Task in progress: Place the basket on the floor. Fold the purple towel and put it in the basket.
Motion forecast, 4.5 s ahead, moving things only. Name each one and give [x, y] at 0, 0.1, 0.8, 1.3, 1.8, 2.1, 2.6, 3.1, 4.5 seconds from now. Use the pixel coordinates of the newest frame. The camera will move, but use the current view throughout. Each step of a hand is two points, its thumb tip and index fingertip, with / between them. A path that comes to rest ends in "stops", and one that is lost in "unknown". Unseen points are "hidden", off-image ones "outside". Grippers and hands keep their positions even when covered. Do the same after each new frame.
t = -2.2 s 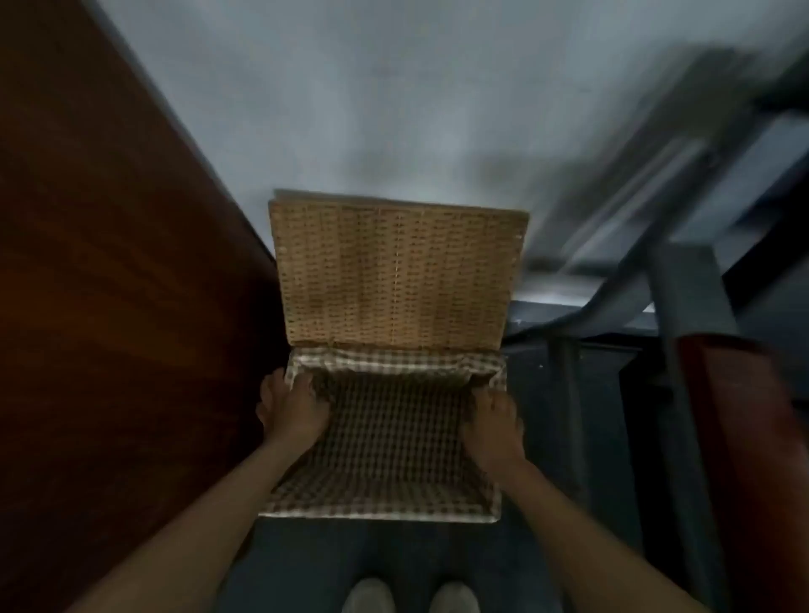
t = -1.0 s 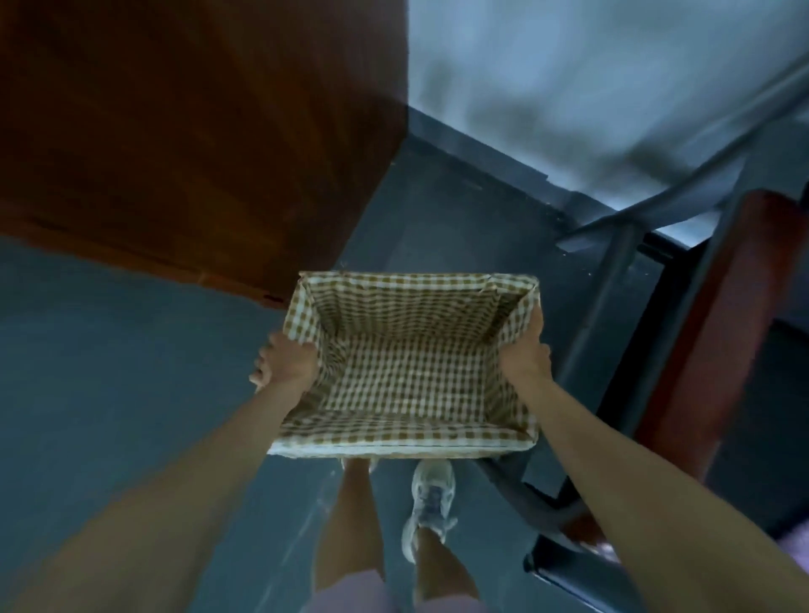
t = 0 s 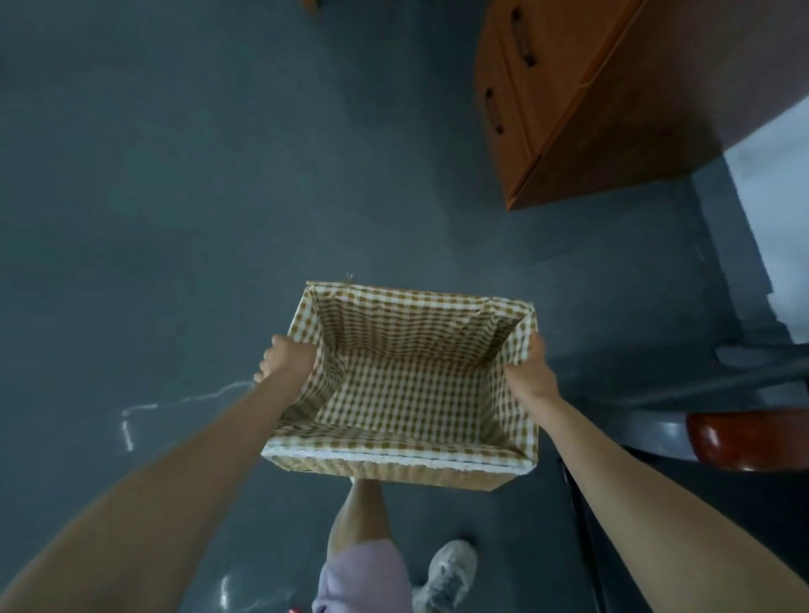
wicker basket with checkered lining: [407, 386] [403, 405] [380, 414] [377, 429] [438, 390] stops
left hand: [305, 351]/[281, 345] [295, 377]/[274, 369] [275, 437]/[261, 423] [294, 471]/[275, 445] [365, 494]/[351, 461] [534, 521]/[529, 481] outside outside outside
right hand: [512, 367]/[538, 329] [505, 388]/[534, 350] [458, 386]/[472, 350] [446, 428]/[458, 392] [460, 457]/[472, 427] [571, 535]/[575, 495] outside outside outside

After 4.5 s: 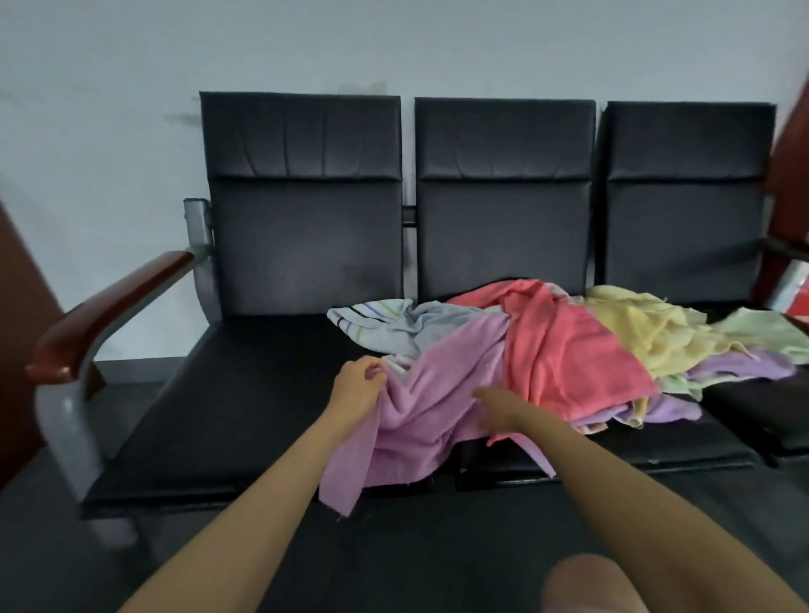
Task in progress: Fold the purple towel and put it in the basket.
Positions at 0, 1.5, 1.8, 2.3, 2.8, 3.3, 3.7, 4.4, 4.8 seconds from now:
pinkish-purple towel: [423, 404] [418, 382] [347, 329] [352, 437] [329, 478] [318, 500] [304, 516] [328, 445] [321, 420]
left hand: [381, 375]/[390, 372] [359, 333]/[366, 343] [269, 287]/[278, 294] [313, 384]/[316, 391] [282, 428]/[271, 400] [249, 438]/[245, 449] [238, 450]/[234, 432] [238, 323]/[239, 331] [308, 359]/[300, 346]
right hand: [475, 439]/[480, 405] [464, 304]/[448, 302] [392, 254]/[383, 254] [389, 356]/[369, 349] [358, 419]/[363, 424] [331, 390]/[332, 389] [331, 446]/[321, 429] [388, 296]/[389, 295] [345, 357]/[343, 338]

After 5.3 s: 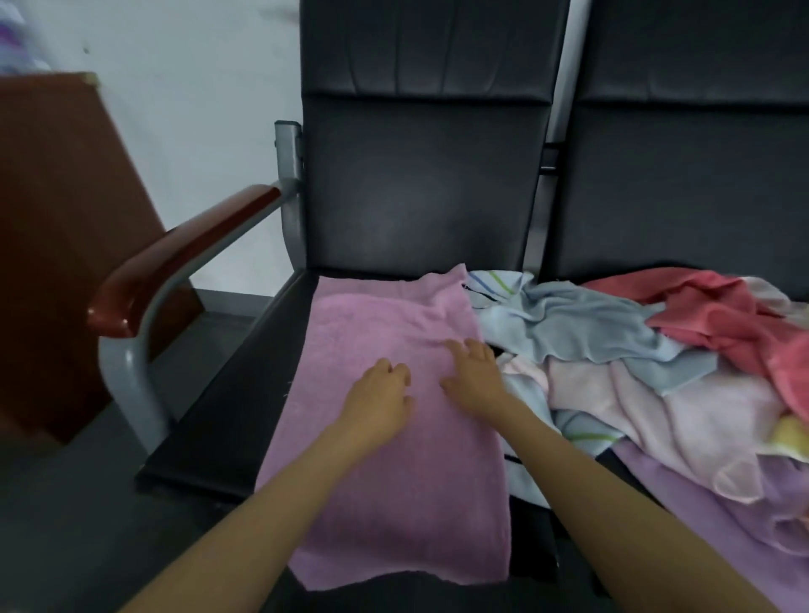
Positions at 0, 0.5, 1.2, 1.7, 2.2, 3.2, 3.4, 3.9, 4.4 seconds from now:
pinkish-purple towel: [392, 430] [389, 445] [365, 438] [361, 441] [413, 449] [399, 410] [395, 416] [398, 412] [405, 419]
left hand: [407, 390]/[404, 374] [379, 463]/[379, 438] [429, 465]/[424, 453] [359, 448]/[362, 437] [394, 513]/[377, 435] [349, 411]/[331, 366] [361, 430]/[355, 419] [390, 468]/[361, 412] [373, 525]/[363, 489]
right hand: [445, 375]/[448, 337] [480, 449]/[495, 449] [450, 415]/[439, 429] [407, 430]/[424, 448] [539, 388]/[541, 379] [522, 391]/[536, 340] [479, 426]/[484, 411] [524, 389]/[533, 394] [502, 433]/[506, 426]

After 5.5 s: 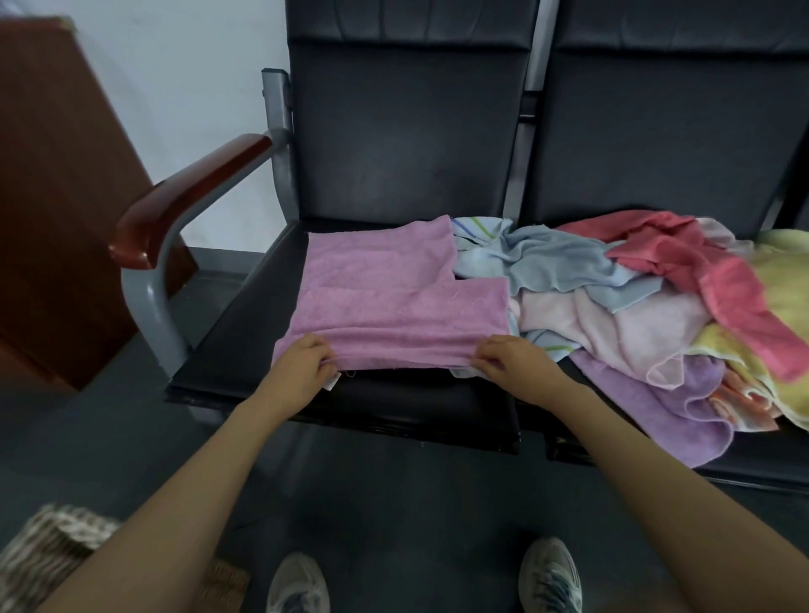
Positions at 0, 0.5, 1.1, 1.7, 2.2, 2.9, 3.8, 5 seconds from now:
pinkish-purple towel: [389, 303] [396, 307] [395, 234] [406, 375] [399, 329] [399, 349] [434, 208] [394, 325]
left hand: [333, 361]/[335, 362] [323, 354]/[328, 349] [187, 112]/[228, 141] [274, 292]/[301, 299] [299, 224]/[309, 223] [316, 273]/[314, 267] outside/[164, 0] [275, 306]/[260, 324]
right hand: [473, 361]/[475, 364] [486, 347]/[490, 355] [708, 43]/[658, 40] [531, 267]/[503, 271] [466, 203]/[453, 205] [449, 246]/[444, 244] outside [555, 310]/[539, 309]

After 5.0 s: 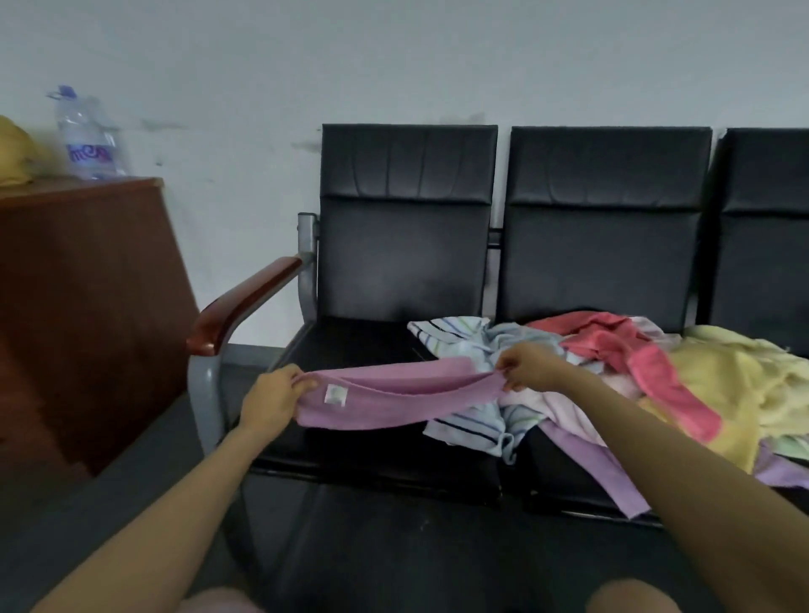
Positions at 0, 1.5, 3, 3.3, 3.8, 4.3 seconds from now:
pinkish-purple towel: [398, 394] [394, 416] [398, 424] [410, 427] [398, 429] [391, 432]
left hand: [313, 381]/[302, 394] [364, 429]/[357, 407] [423, 394]/[429, 376] [397, 394]/[402, 386] [380, 426]/[366, 402] [359, 427]/[344, 438]
right hand: [514, 383]/[502, 382] [419, 418]/[417, 401] [448, 423]/[438, 425] [449, 400]/[444, 401] [396, 422]/[396, 399] [408, 418]/[420, 401]

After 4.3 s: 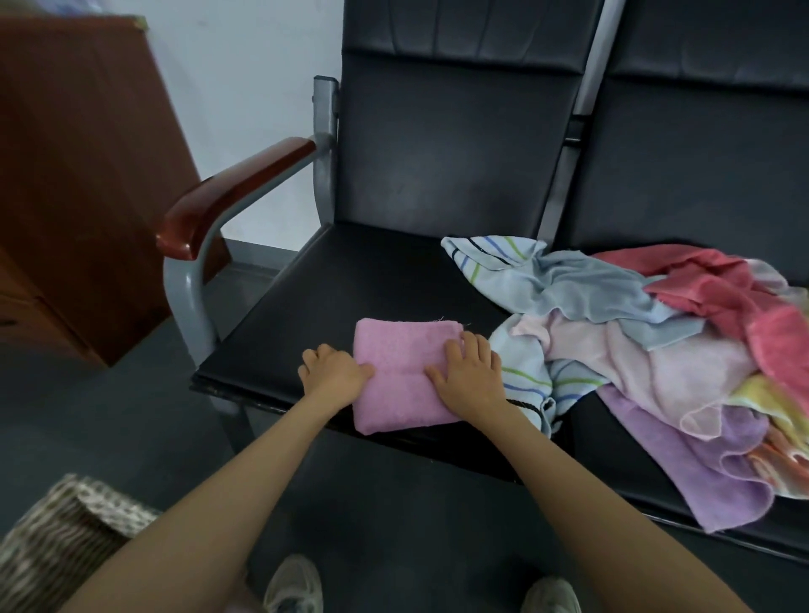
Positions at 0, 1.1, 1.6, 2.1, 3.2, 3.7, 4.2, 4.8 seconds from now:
pinkish-purple towel: [407, 375] [396, 362] [407, 334] [291, 383] [106, 603] [145, 568] [96, 606] hidden
left hand: [368, 365]/[350, 375] [354, 358]/[362, 314] [362, 333]/[366, 291] [244, 365]/[226, 341] [104, 576]/[110, 571] [114, 584]/[106, 568] [92, 603]/[100, 595] [363, 396]/[358, 375]
right hand: [430, 362]/[448, 341] [435, 342]/[430, 310] [453, 345]/[444, 301] [352, 373]/[360, 363] outside/[136, 592] [156, 607]/[163, 587] [72, 593]/[79, 581] [438, 410]/[442, 371]

